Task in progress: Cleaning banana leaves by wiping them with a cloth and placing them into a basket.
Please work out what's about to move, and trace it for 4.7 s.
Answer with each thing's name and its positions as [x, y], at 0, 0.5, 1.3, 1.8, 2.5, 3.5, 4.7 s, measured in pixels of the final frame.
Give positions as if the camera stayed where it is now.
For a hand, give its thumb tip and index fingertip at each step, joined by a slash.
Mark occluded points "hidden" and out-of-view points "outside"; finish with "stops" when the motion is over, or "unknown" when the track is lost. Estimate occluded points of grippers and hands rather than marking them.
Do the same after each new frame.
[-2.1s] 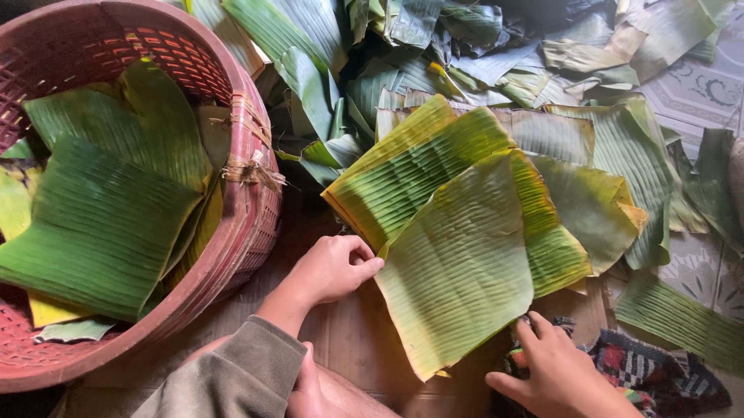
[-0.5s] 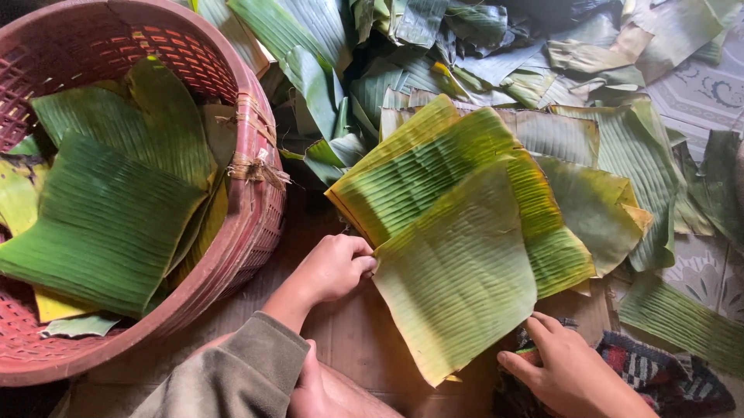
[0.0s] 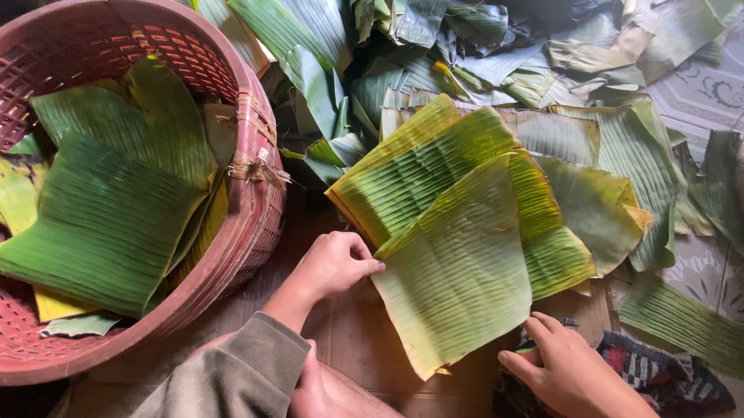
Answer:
left hand: [378, 268]/[364, 270] [367, 264]/[368, 271] [378, 284]/[363, 286] [377, 294]/[360, 298] [377, 271]/[361, 280] [368, 262]/[369, 260] [364, 258]/[365, 269]

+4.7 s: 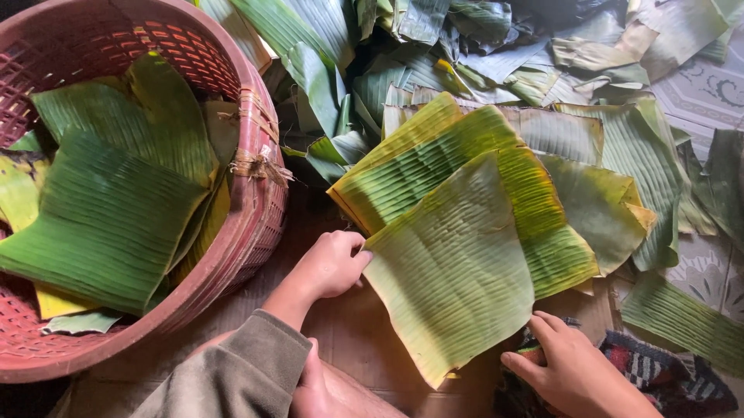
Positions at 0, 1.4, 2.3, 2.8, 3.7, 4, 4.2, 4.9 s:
pale green banana leaf: [453, 267] [504, 214] [427, 195] [474, 256] [477, 253] [185, 208] [125, 204] [125, 204]
green banana leaf with yellow edges: [439, 170] [439, 170] [439, 170] [439, 170] [439, 170] [439, 170] [439, 170] [489, 245]
dark patterned cloth: [622, 367] [464, 235] [587, 320] [439, 288] [574, 332] [607, 343] [609, 345] [604, 335]
left hand: [364, 257]/[365, 268] [374, 273]/[375, 282] [357, 219]/[357, 190] [422, 312]/[417, 297] [400, 282]/[409, 275] [29, 245]/[41, 247] [82, 247]/[59, 223] [451, 330]/[440, 316]
right hand: [508, 361]/[519, 329] [398, 272]/[414, 257] [556, 361]/[587, 305] [476, 295]/[478, 296] unknown

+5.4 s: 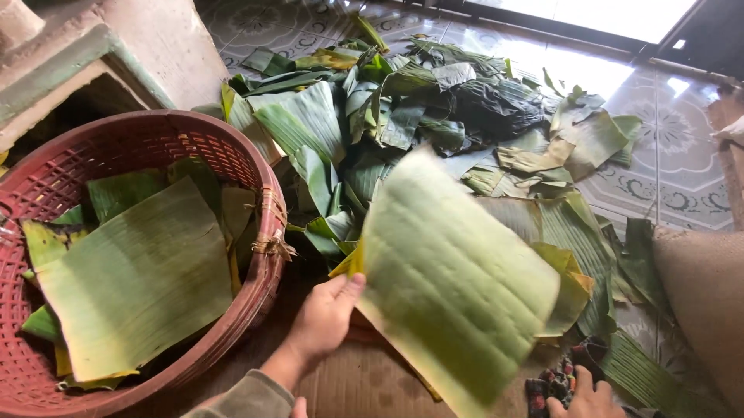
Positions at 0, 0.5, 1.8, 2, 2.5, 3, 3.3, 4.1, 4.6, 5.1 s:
green banana leaf with yellow edges: [453, 279] [430, 315] [441, 311] [456, 323] [446, 299] [457, 346] [462, 327] [461, 351] [461, 336] [446, 342]
dark patterned cloth: [560, 381] [564, 384] [515, 327] [466, 397] [571, 390] [570, 388] [568, 389] [576, 386] stops
left hand: [359, 283]/[365, 304] [350, 355]/[348, 375] [370, 350]/[362, 359] [372, 347]/[366, 355] [402, 357]/[408, 344] [368, 364]/[355, 355] [381, 342]/[377, 340] [370, 355]/[417, 343] [398, 344]/[403, 318] [361, 345]/[381, 324]
right hand: [552, 402]/[583, 367] [551, 403]/[576, 369] [488, 352]/[496, 329] [489, 389]/[497, 393] [540, 413]/[552, 369] [548, 403]/[558, 361] [550, 402]/[560, 360] [551, 403]/[563, 359] stops

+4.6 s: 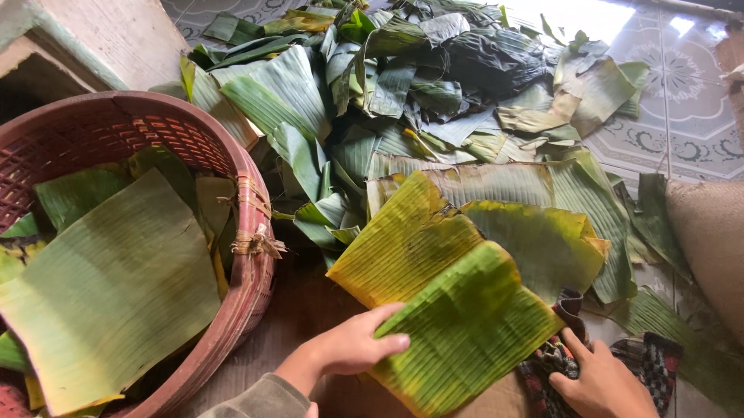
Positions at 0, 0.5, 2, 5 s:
green banana leaf with yellow edges: [465, 327] [453, 335] [143, 235] [143, 269]
yellow banana leaf: [405, 246] [405, 246] [405, 246] [442, 272]
dark patterned cloth: [575, 360] [579, 359] [591, 402] [551, 355]
left hand: [398, 340]/[400, 309] [357, 344]/[377, 317] [57, 379]/[26, 366] [438, 379]/[438, 378]
right hand: [558, 379]/[566, 333] [561, 377]/[570, 333] [346, 388]/[338, 397] [533, 374]/[515, 354]

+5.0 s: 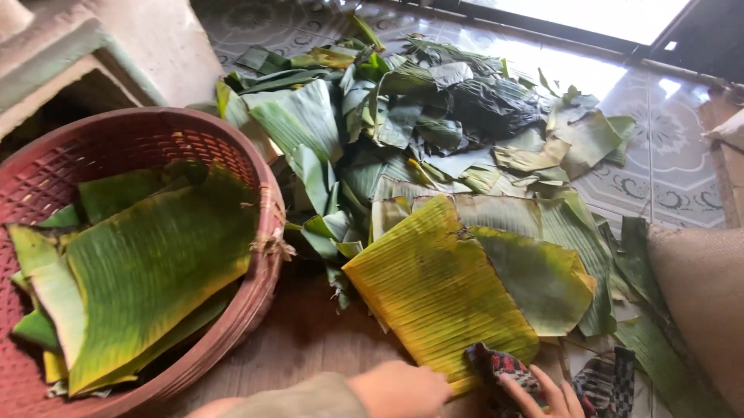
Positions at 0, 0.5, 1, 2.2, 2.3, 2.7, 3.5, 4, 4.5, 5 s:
yellow banana leaf: [436, 296] [399, 307] [448, 336] [442, 348] [441, 344] [444, 365] [448, 346] [445, 345] [453, 336] [464, 328]
dark patterned cloth: [541, 381] [514, 369] [422, 277] [558, 389] [568, 391] [569, 391] [580, 391] [585, 393] [622, 360] [435, 332]
left hand: [429, 402]/[429, 401] [446, 340]/[443, 332] [351, 358]/[352, 346] outside outside/[481, 416] outside/[483, 414] [343, 344]/[335, 366] [347, 348]/[338, 361] [348, 347]/[340, 363] [355, 352]/[362, 349]
right hand: [524, 399]/[506, 379] [509, 384]/[504, 366] [401, 308]/[417, 290] outside/[585, 382] [571, 417]/[586, 380] [556, 412]/[575, 379] [565, 409]/[577, 372] [568, 407]/[589, 378] [630, 344]/[661, 344] [389, 340]/[385, 322]

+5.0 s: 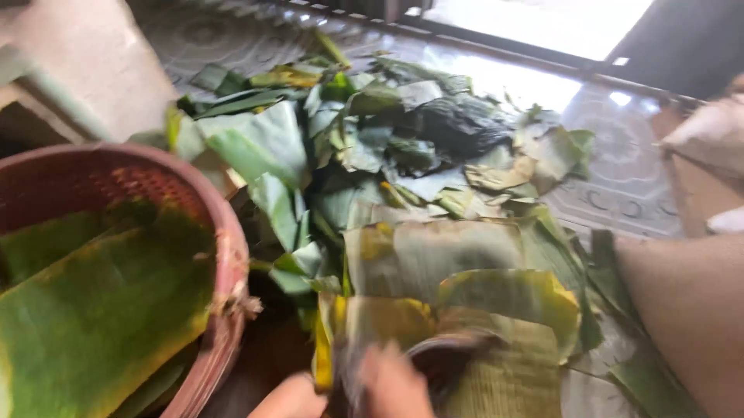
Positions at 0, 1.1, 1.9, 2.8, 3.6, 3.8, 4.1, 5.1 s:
yellow banana leaf: [448, 360] [410, 366] [433, 387] [422, 395] [428, 400] stops
dark patterned cloth: [418, 366] [545, 397] [432, 345] [523, 396] [527, 393] stops
left hand: [335, 392]/[343, 388] outside/[375, 382] outside/[343, 414] outside/[337, 411] outside outside outside outside
right hand: [371, 377]/[367, 356] outside/[567, 374] [425, 368]/[457, 352] outside/[553, 387] outside/[555, 374] outside/[553, 373] outside/[562, 384] outside/[538, 378]

